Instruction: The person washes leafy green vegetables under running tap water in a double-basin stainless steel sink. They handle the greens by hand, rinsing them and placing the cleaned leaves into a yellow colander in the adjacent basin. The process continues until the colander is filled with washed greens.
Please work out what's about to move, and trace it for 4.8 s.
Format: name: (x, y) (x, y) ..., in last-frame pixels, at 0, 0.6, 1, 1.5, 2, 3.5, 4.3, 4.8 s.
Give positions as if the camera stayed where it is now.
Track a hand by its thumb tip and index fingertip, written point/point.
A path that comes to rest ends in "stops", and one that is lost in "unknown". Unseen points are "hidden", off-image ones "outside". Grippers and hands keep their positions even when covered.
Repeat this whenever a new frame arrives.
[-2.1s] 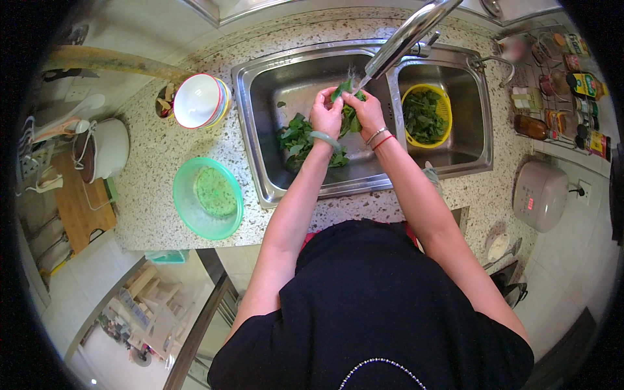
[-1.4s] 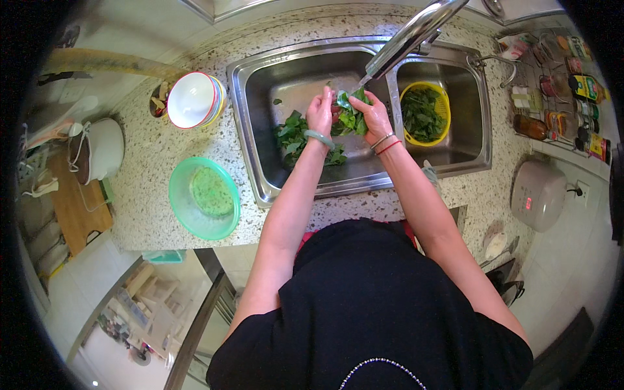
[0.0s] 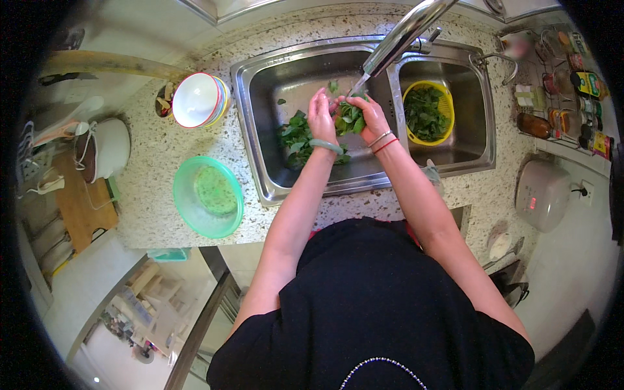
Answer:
bunch of leafy greens: (349, 116) (355, 107) (343, 110) (423, 111) (431, 112) hidden hidden hidden
bunch of leafy greens: hidden hidden hidden hidden hidden (319, 128) (339, 102) (348, 105)
left hand: (322, 94)/(328, 88) (357, 109)/(350, 98) (326, 99)/(327, 89) (416, 98)/(414, 90) (414, 105)/(414, 102) (337, 129)/(337, 127) (332, 90)/(339, 90) (339, 100)/(344, 96)
right hand: (352, 98)/(348, 92) (367, 86)/(356, 91) (349, 104)/(349, 93) (432, 102)/(429, 96) (464, 114)/(456, 111) (339, 100)/(330, 102) (339, 103)/(334, 95) (361, 92)/(352, 88)

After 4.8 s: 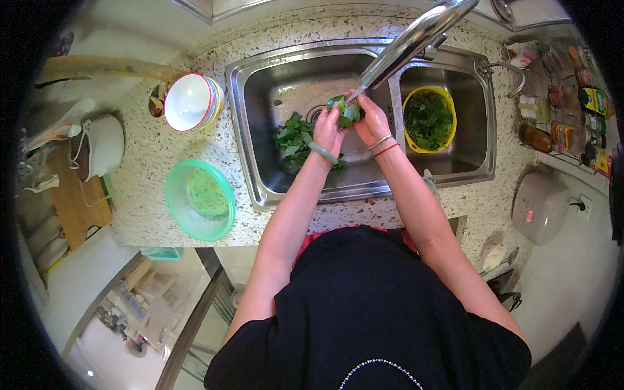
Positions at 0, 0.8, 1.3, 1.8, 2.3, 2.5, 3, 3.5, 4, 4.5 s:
bunch of leafy greens: (345, 110) (336, 105) (334, 101) (345, 105) (344, 107) (338, 108) (340, 124) (348, 117) stops
left hand: (336, 105)/(340, 100) (343, 101)/(340, 98) (333, 103)/(334, 96) (339, 94)/(342, 87) (329, 110)/(326, 101) (304, 130)/(298, 124) (315, 121)/(316, 117) (328, 109)/(329, 104) (327, 103)/(331, 100) (338, 100)/(338, 101)
right hand: (359, 97)/(349, 92) (344, 107)/(346, 108) (347, 99)/(345, 97) (349, 99)/(342, 96) (349, 90)/(341, 90) (342, 89)/(336, 92) (344, 104)/(337, 105) (350, 103)/(347, 99) stops

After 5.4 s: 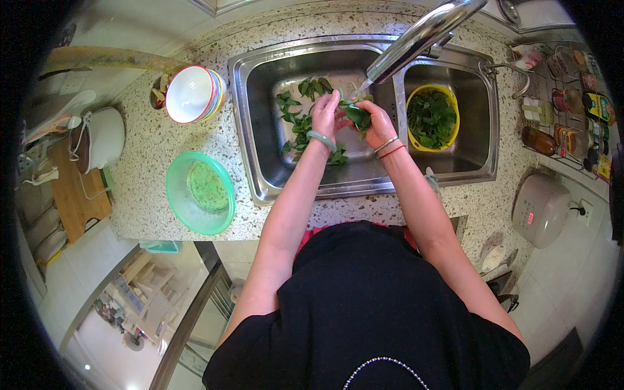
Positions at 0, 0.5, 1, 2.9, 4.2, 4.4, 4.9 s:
left hand: (336, 93)/(342, 96) (344, 101)/(345, 98) (339, 98)/(340, 96) (340, 122)/(339, 113) (347, 92)/(345, 85) (340, 95)/(340, 94) (329, 91)/(338, 96)
right hand: (361, 103)/(354, 100) (354, 101)/(352, 99) (347, 103)/(349, 98) (353, 100)/(351, 98) (366, 96)/(367, 94) (366, 96)/(367, 93) (359, 99)/(361, 99)

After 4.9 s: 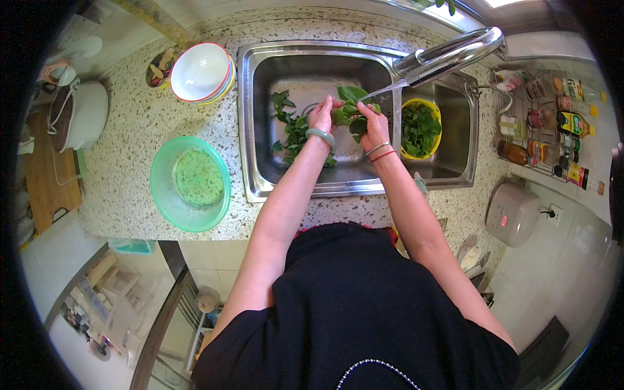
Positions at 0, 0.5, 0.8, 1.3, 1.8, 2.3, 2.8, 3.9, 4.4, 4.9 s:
bunch of leafy greens: (351, 110) (351, 113) (357, 112) (356, 118) (353, 107) (348, 109) (351, 118) (353, 115) (358, 116) (361, 118)
left hand: (335, 94)/(340, 100) (336, 92)/(342, 97) (343, 105)/(343, 106) (343, 100)/(349, 99) (358, 92)/(353, 82) (297, 111)/(291, 110) (339, 114)/(339, 108) (343, 102)/(346, 104) (355, 102)/(353, 103) (357, 108)/(354, 102)
right hand: (362, 105)/(363, 105) (360, 105)/(359, 105) (366, 102)/(361, 100) (363, 101)/(356, 100) (360, 86)/(347, 86) (352, 93)/(346, 97) (351, 106)/(350, 103) (353, 102)/(351, 98) (364, 106)/(361, 104) (365, 104)/(362, 103)

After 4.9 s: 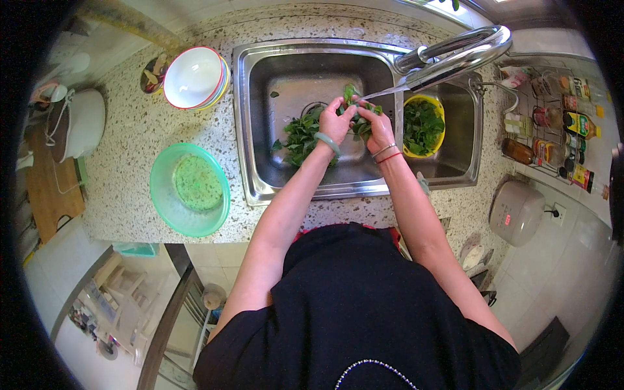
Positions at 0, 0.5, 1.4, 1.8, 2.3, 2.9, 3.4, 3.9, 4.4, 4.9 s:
left hand: (354, 106)/(351, 100) (350, 100)/(351, 100) (340, 99)/(338, 85) (348, 85)/(351, 76) (348, 106)/(349, 103) (337, 93)/(340, 83) (337, 94)/(337, 85) (349, 101)/(351, 97) (338, 99)/(341, 98) (297, 111)/(289, 103)
right hand: (363, 103)/(359, 102) (357, 103)/(356, 98) (366, 102)/(367, 93) (356, 99)/(354, 102) (367, 95)/(370, 94) (371, 104)/(372, 101) (359, 101)/(361, 100) (358, 92)/(358, 92) (369, 93)/(365, 94) (358, 106)/(356, 100)

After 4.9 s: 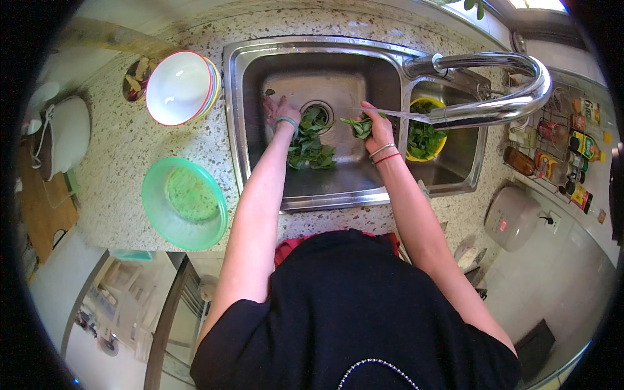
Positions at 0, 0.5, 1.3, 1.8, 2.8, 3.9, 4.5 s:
bunch of leafy greens: (361, 126) (358, 135) (350, 138) (351, 138) (360, 126) (353, 120) (355, 127)
left hand: (296, 107)/(287, 98) (315, 138)/(312, 128) (319, 130)/(321, 125) (323, 109)/(325, 109) (355, 105)/(355, 109) (345, 101)/(344, 93) (335, 120)/(331, 117)
right hand: (363, 109)/(361, 103) (358, 119)/(356, 112) (348, 121)/(347, 117) (351, 119)/(349, 117) (365, 122)/(363, 110) (353, 106)/(353, 101) (357, 112)/(358, 109)

